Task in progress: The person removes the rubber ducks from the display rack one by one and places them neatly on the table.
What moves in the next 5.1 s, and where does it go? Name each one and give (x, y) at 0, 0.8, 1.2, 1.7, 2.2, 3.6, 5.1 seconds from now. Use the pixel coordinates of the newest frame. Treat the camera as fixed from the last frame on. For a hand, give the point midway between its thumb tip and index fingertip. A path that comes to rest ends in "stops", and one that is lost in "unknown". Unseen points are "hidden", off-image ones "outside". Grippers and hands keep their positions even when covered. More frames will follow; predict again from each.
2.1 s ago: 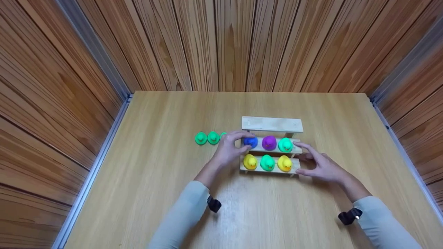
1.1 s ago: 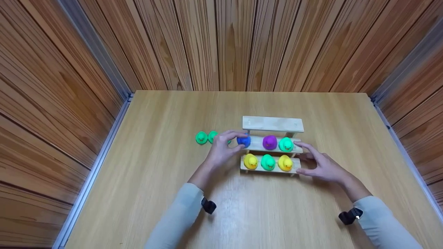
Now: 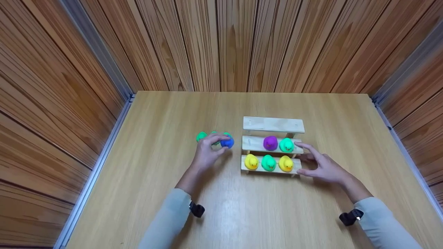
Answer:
blue rubber duck: (227, 142) (226, 150) stops
left hand: (232, 143) (231, 150) (232, 152) (232, 152) (233, 151) (255, 146) (276, 143)

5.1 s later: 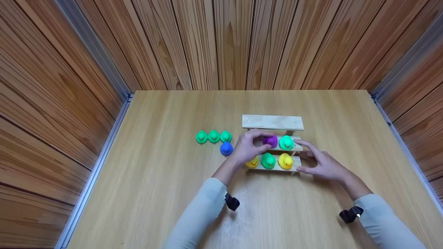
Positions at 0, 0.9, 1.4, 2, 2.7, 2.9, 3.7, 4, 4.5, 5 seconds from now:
purple rubber duck: (270, 141) (267, 141) (259, 140) (245, 140) (229, 139) (225, 141) (214, 147) stops
left hand: (275, 141) (273, 142) (266, 142) (251, 140) (235, 140) (231, 141) (219, 147) stops

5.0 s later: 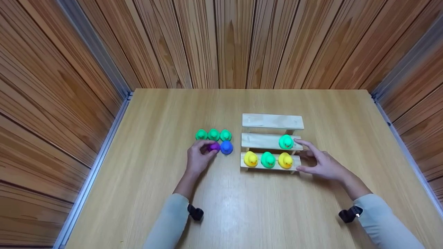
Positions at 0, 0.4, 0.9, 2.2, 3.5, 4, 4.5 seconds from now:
left hand: (219, 147) (219, 145) (221, 141) (260, 141) (290, 141) (292, 142) (294, 143)

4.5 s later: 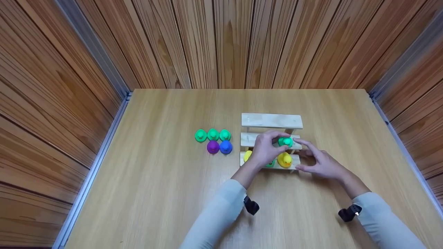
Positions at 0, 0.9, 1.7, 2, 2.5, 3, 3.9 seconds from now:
green rubber duck: (285, 141) (285, 141) (273, 140) (265, 140) (251, 140) (235, 140) (210, 139)
left hand: (293, 142) (293, 142) (281, 140) (273, 141) (258, 141) (242, 140) (216, 139)

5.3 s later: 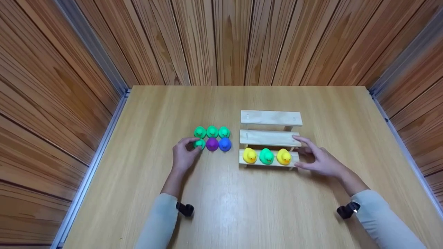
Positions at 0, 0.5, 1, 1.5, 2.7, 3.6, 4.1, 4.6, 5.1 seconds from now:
left hand: (204, 143) (205, 143) (205, 142) (209, 143) (235, 150) (256, 155) stops

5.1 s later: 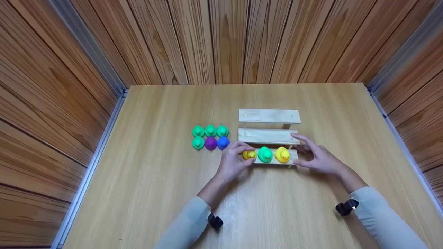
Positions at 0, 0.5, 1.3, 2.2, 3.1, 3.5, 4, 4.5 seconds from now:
yellow rubber duck: (249, 154) (244, 156) (235, 157) (227, 158) (226, 158) (226, 158) (226, 158) hidden
left hand: (258, 154) (252, 156) (242, 157) (233, 158) (232, 157) (232, 155) (244, 155) (256, 154)

